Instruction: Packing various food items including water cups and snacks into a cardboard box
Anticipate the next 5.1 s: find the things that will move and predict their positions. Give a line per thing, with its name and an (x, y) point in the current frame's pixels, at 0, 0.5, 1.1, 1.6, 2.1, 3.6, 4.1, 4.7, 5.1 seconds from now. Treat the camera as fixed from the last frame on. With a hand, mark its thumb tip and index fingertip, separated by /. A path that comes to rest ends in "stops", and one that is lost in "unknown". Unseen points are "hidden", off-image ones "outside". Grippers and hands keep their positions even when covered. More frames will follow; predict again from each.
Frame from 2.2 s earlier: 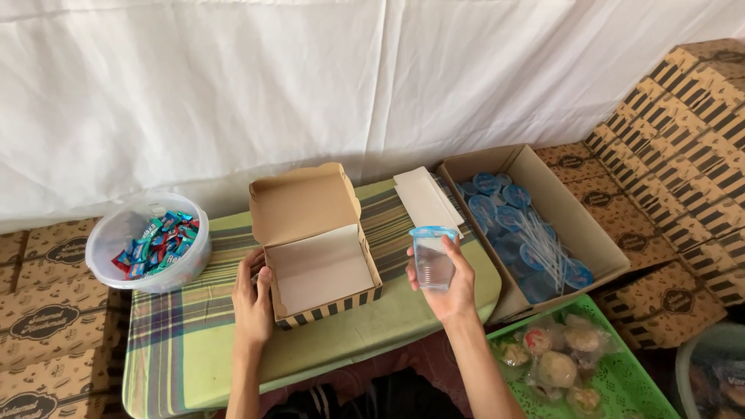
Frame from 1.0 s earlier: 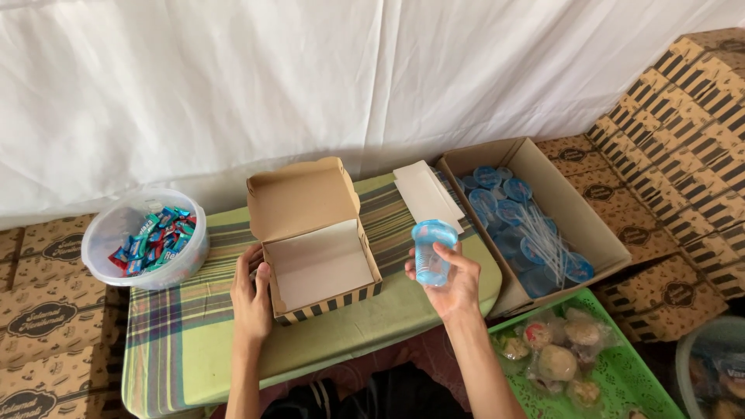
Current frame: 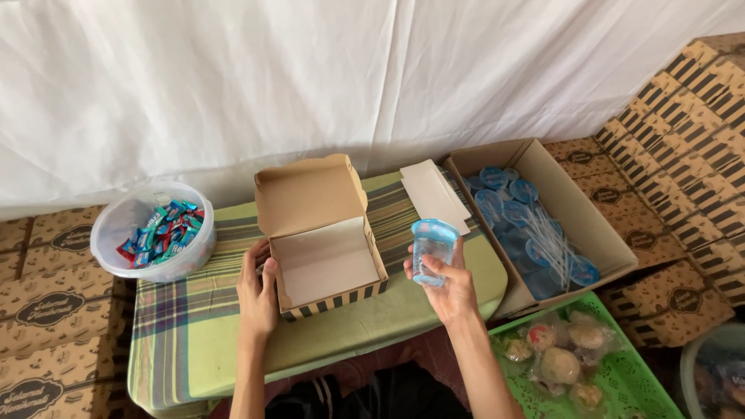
clear water cup with blue lid: (432, 251) (372, 240) (300, 266) (296, 278) (303, 279) stops
thin wrapped straw: hidden hidden hidden hidden hidden hidden hidden (540, 224) (505, 197)
left hand: (271, 257)/(270, 240) (271, 259)/(271, 240) (267, 262)/(257, 240) (265, 259)/(280, 253) (275, 262)/(282, 258) (274, 272)/(271, 265) (273, 268)/(273, 263) (276, 269)/(276, 259) (277, 270)/(280, 260)
right hand: (425, 258)/(438, 232) (378, 234)/(382, 206) (289, 269)/(299, 252) (285, 277)/(303, 267) (338, 255)/(324, 238) (559, 258)/(565, 261) (575, 251)/(582, 209) (557, 249)/(555, 248) (505, 204)/(503, 202)

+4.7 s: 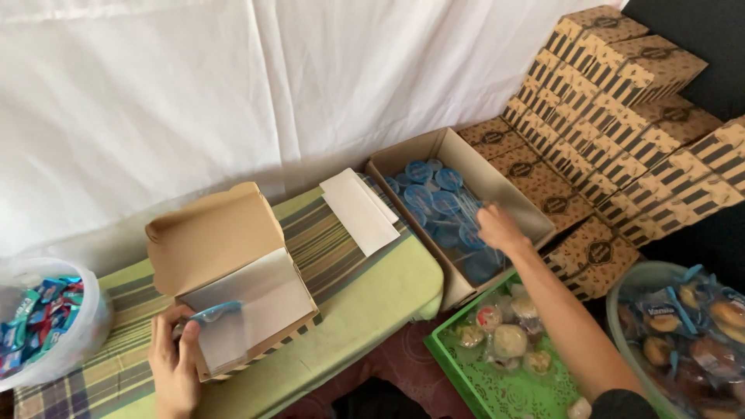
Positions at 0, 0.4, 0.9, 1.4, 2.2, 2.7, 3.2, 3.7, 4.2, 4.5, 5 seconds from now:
thin wrapped straw: (469, 211) (426, 196) (247, 276) (208, 311) (223, 313) (227, 302) (224, 278) (225, 278) hidden hidden hidden
left hand: (192, 327)/(192, 315) (192, 330)/(196, 316) (176, 328)/(187, 322) (183, 331)/(188, 321) (215, 319)/(222, 328) (184, 317)/(196, 327) (174, 320)/(190, 316) (175, 321)/(189, 316) (183, 317)/(188, 306) (178, 313)/(182, 312) (164, 309)/(175, 309)
right hand: (488, 231)/(487, 231) (427, 203)/(424, 202) (273, 269)/(267, 277) (233, 291)/(230, 303) (230, 306)/(231, 320) (267, 283)/(269, 294) (258, 268)/(262, 270) (254, 269)/(260, 271) (420, 255)/(420, 247) (497, 265)/(496, 257) (563, 332)/(554, 322)

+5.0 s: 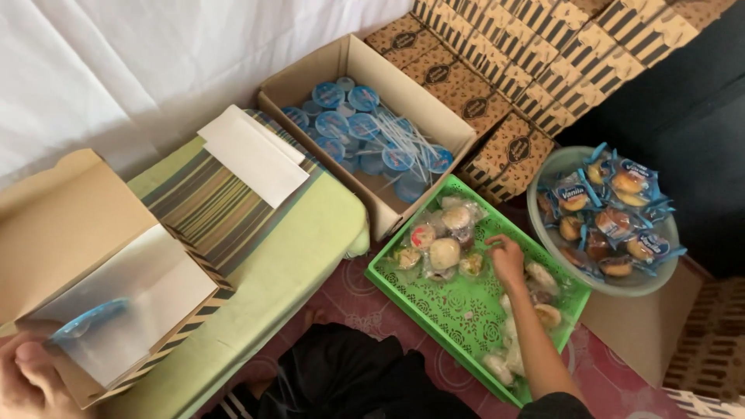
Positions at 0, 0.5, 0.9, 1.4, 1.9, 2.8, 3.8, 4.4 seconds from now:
chocolate cupcake in clear wrapper: (463, 236) (463, 238) (497, 236) (450, 189) (281, 215) (251, 232) hidden (244, 240)
left hand: (21, 348)/(47, 340) (17, 362)/(42, 345) (25, 350)/(40, 347) (50, 358)/(47, 337) (47, 353)/(59, 338) (206, 251)/(202, 258) (278, 220)/(267, 216) (216, 229)/(218, 207)
right hand: (493, 252)/(486, 244) (466, 243)/(472, 229) (487, 240)/(492, 226) (458, 221)/(468, 175) (291, 241)/(290, 193) (256, 257)/(264, 210) (261, 258)/(263, 203) (250, 263)/(259, 211)

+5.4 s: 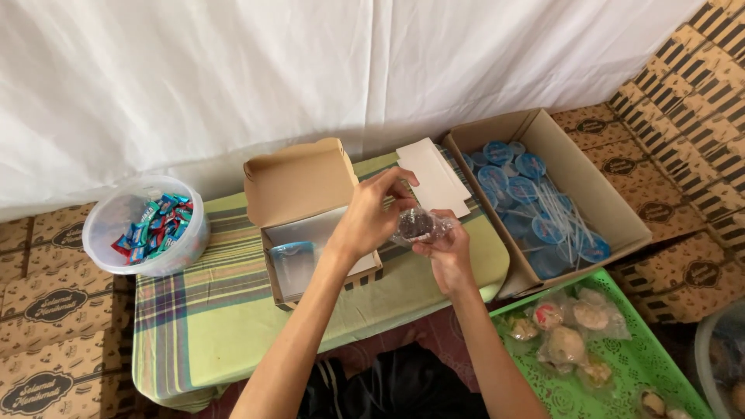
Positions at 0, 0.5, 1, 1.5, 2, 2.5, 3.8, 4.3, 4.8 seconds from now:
chocolate cupcake in clear wrapper: (417, 225) (427, 219) (427, 218) (425, 217) (328, 248) (325, 263) (337, 269) stops
left hand: (413, 203)/(418, 186) (394, 218)/(410, 186) (265, 241)/(254, 225) (279, 268)/(277, 246) (276, 268)/(272, 246) (298, 288)/(293, 272) (312, 285)/(313, 278) stops
right hand: (409, 249)/(428, 218) (422, 241)/(443, 216) (418, 237)/(450, 204) (415, 239)/(443, 204) (331, 273)/(335, 237) (332, 265)/(323, 247) (342, 244)/(359, 258) (335, 236)/(355, 250) (341, 246)/(339, 245)

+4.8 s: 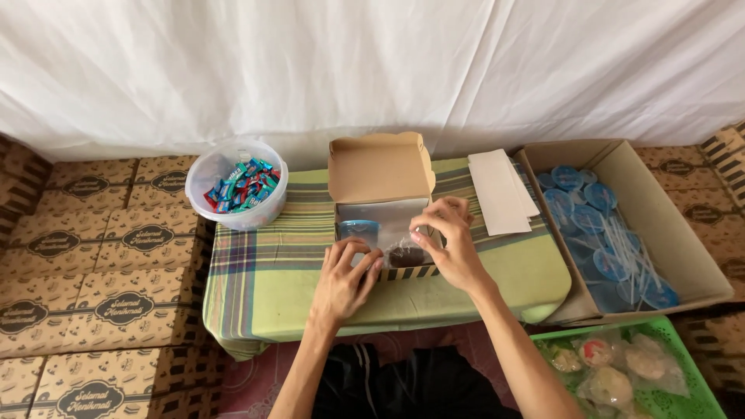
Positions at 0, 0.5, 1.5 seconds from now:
right hand: (410, 232)/(409, 232) (416, 239)/(423, 249) (433, 238)/(412, 241)

